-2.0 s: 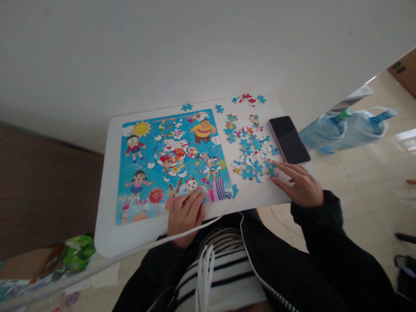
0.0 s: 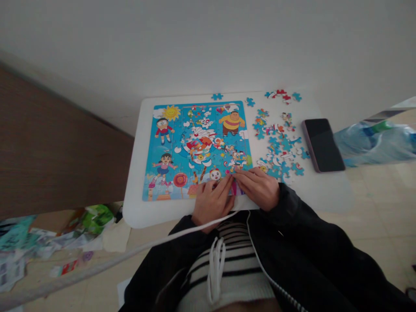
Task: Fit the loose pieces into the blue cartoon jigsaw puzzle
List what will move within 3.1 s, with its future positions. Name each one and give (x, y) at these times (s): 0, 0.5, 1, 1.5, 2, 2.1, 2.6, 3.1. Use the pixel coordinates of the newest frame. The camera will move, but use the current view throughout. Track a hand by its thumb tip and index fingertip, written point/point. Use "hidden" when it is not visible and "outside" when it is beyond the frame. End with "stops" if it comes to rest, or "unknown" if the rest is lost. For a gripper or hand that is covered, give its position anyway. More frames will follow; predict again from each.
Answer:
right hand: (238, 183)/(231, 179) (238, 184)/(231, 178) (246, 160)/(239, 155) (243, 161)/(237, 155) (245, 158)/(237, 154) (245, 158)/(238, 154) (247, 157)/(242, 152) (247, 154)/(243, 150)

